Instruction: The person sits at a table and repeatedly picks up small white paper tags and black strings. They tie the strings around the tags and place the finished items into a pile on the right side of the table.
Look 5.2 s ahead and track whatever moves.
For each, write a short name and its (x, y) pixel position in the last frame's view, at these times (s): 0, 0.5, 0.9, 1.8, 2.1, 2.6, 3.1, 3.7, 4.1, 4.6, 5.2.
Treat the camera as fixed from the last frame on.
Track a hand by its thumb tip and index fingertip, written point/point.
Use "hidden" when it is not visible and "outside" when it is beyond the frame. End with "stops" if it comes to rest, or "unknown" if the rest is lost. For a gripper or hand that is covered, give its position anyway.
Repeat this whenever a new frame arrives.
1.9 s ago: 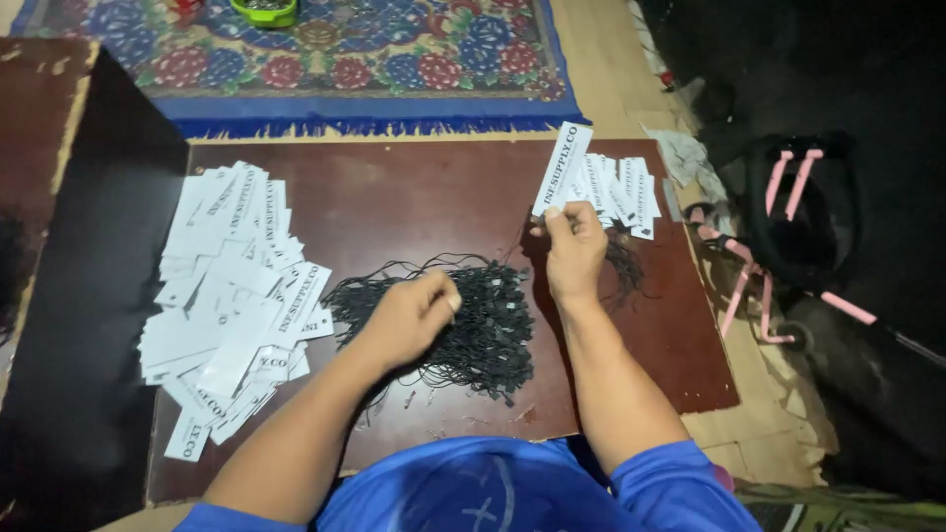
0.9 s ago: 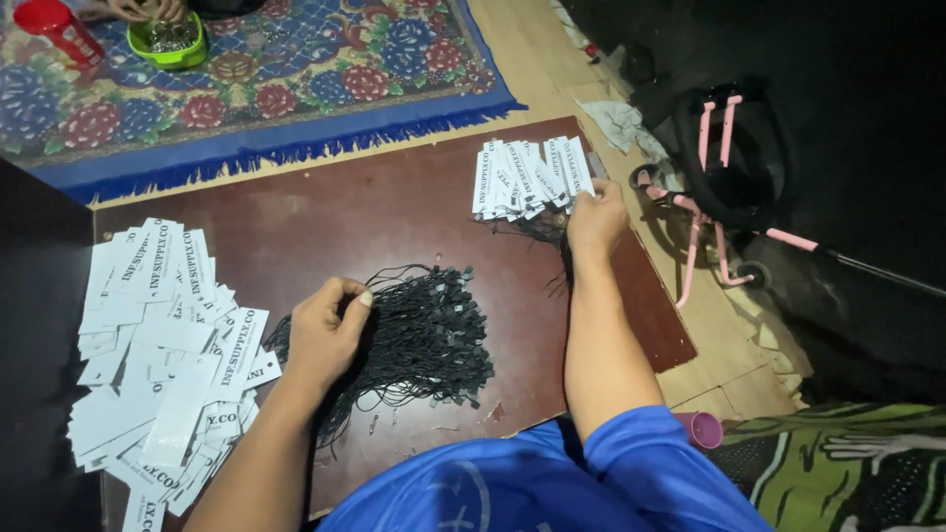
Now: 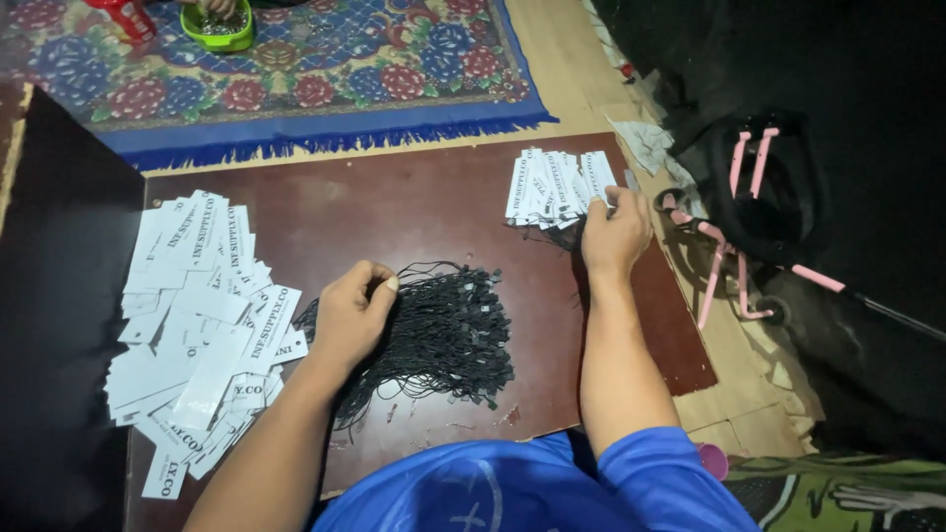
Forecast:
left hand: (391, 283)/(393, 284) (368, 266)/(367, 259) (383, 266)/(378, 252) (384, 267)/(381, 255) (382, 268)/(379, 255) (378, 267)/(378, 254) (377, 268)/(379, 256) (381, 270)/(383, 257) (401, 281)/(404, 268) (432, 299)/(417, 248) (375, 262)/(378, 259)
right hand: (599, 203)/(607, 194) (505, 224)/(505, 220) (463, 263)/(460, 258) (469, 266)/(468, 259) (479, 266)/(478, 258) (475, 266)/(472, 259) (485, 255)/(478, 250) (480, 255)/(486, 257) (481, 250)/(483, 249) (452, 274)/(442, 271) (480, 246)/(473, 239)

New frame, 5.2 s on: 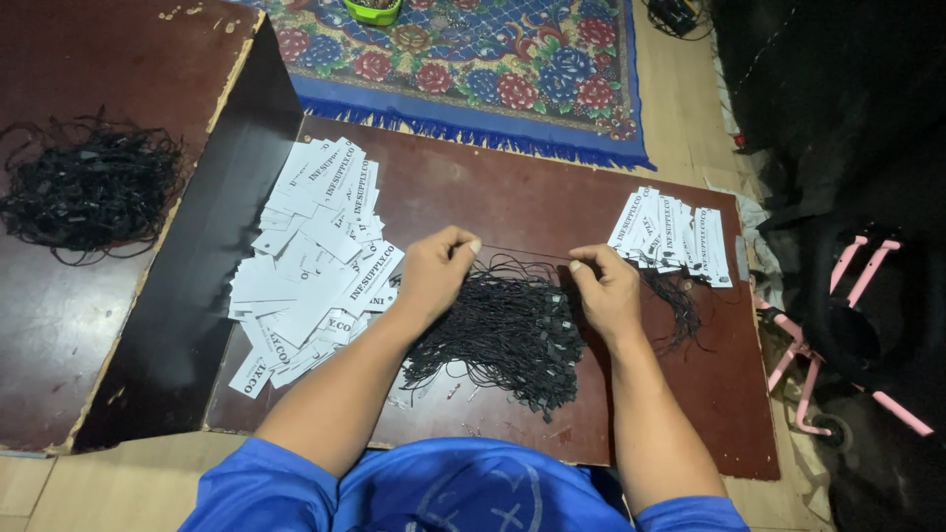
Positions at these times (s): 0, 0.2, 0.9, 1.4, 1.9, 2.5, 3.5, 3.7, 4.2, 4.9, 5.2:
black string: (525, 253) (519, 244) (509, 255) (516, 284) (506, 270) (526, 274) stops
left hand: (477, 248)/(480, 246) (457, 234)/(458, 237) (449, 227)/(450, 237) (516, 280)/(509, 292) (464, 240)/(463, 243) (355, 210)/(331, 199) (358, 216)/(336, 207) (344, 213)/(334, 208) (335, 209)/(336, 209) (389, 203)/(356, 165) (368, 203)/(355, 185)
right hand: (576, 264)/(571, 255) (584, 260)/(580, 251) (575, 265)/(567, 256) (514, 293)/(515, 288) (530, 277)/(529, 278) (534, 277)/(535, 278) stops

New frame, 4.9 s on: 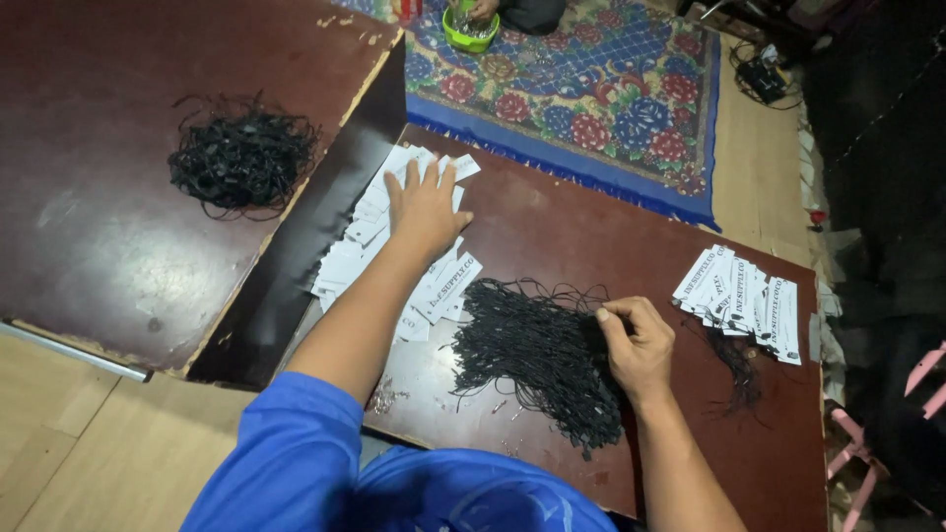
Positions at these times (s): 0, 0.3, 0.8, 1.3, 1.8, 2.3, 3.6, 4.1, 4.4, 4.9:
white paper tag: hidden (456, 192) (448, 234) (512, 216) (575, 274) (578, 317) (568, 331) (568, 341) (555, 341) (559, 346)
left hand: (469, 213)/(446, 174) (447, 210)/(440, 192) (431, 171)/(425, 178) (492, 240)/(493, 233) (553, 284)/(566, 278) (580, 309)/(594, 300) (585, 327)/(594, 303) (578, 310)/(587, 308) (574, 306)/(575, 314) (573, 304)/(572, 315)
right hand: (602, 307)/(602, 308) (600, 305)/(602, 304) (600, 305)/(601, 306) (598, 304)/(599, 306) (603, 302)/(604, 303) (605, 302)/(604, 305) (598, 306)/(597, 310) (591, 309)/(591, 314) (583, 314)/(583, 318) (585, 317)/(582, 307)

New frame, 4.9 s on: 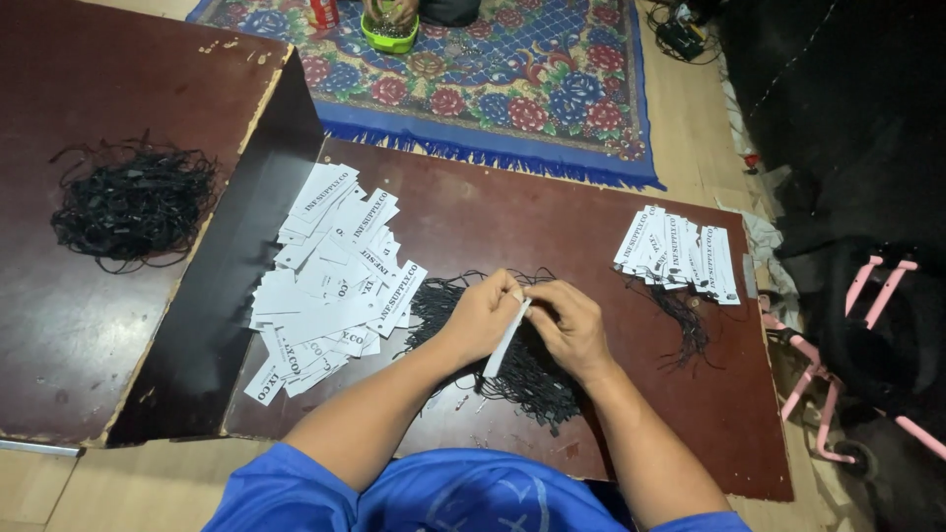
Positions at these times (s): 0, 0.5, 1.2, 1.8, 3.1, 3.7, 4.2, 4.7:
white paper tag: (507, 337) (510, 291) (573, 246) (654, 227) (716, 265) stops
black string: (526, 299) (516, 280) (513, 274) (615, 283) hidden hidden hidden hidden
left hand: (515, 293)/(516, 303) (481, 259)/(485, 265) (456, 244)/(452, 245) (551, 381)/(572, 362) (466, 255)/(472, 246) (479, 262)/(482, 253) (491, 271)/(493, 263) (533, 316)/(541, 288)
right hand: (525, 304)/(521, 295) (541, 296)/(539, 299) (568, 275)/(570, 277) (641, 259)/(646, 266) (669, 270)/(669, 261) (566, 302)/(581, 300) (577, 287)/(587, 290) (542, 299)/(539, 296)

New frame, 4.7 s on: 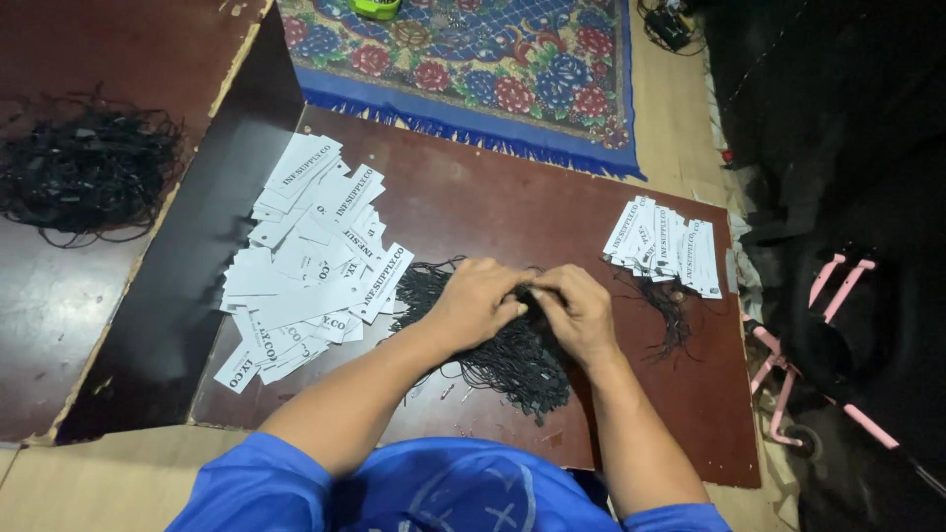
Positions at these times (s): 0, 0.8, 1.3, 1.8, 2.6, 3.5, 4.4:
white paper tag: hidden hidden hidden hidden (355, 188) (354, 185) (420, 225)
black string: (528, 285) (513, 260) (514, 290) (517, 293) (522, 275) stops
left hand: (522, 306)/(532, 277) (468, 235)/(472, 233) (509, 291)/(525, 254) (513, 292)/(532, 257) (361, 208)/(342, 201) (350, 197)/(339, 197) (396, 221)/(396, 214)
right hand: (532, 289)/(530, 286) (568, 275)/(564, 268) (514, 302)/(513, 286) (516, 298)/(515, 299) (533, 279)/(534, 281) (536, 283)/(533, 284) (523, 286)/(524, 288)

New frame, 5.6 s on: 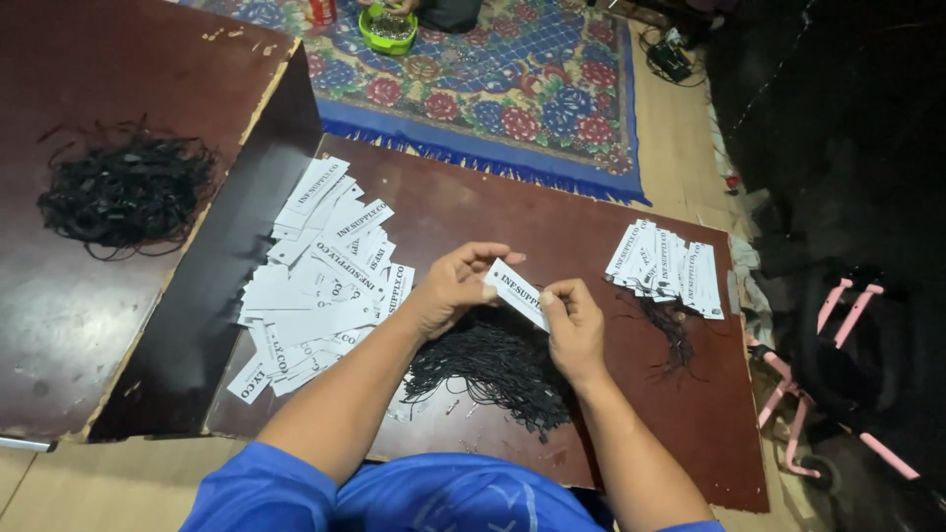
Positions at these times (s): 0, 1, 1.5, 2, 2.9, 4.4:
white paper tag: (519, 294) (510, 326) (493, 340) (489, 342) (544, 263) (593, 242)
black string: (544, 306) (535, 296) (522, 299) (519, 301) (507, 286) (534, 284)
left hand: (501, 292)/(507, 248) (527, 305)/(537, 285) (517, 300)/(524, 299) (514, 301)/(516, 308) (468, 253)/(466, 260) (485, 290)/(475, 295)
right hand: (548, 294)/(545, 294) (535, 297)/(535, 301) (521, 307)/(525, 311) (518, 314)/(521, 300) (550, 291)/(554, 291) (591, 276)/(592, 277)

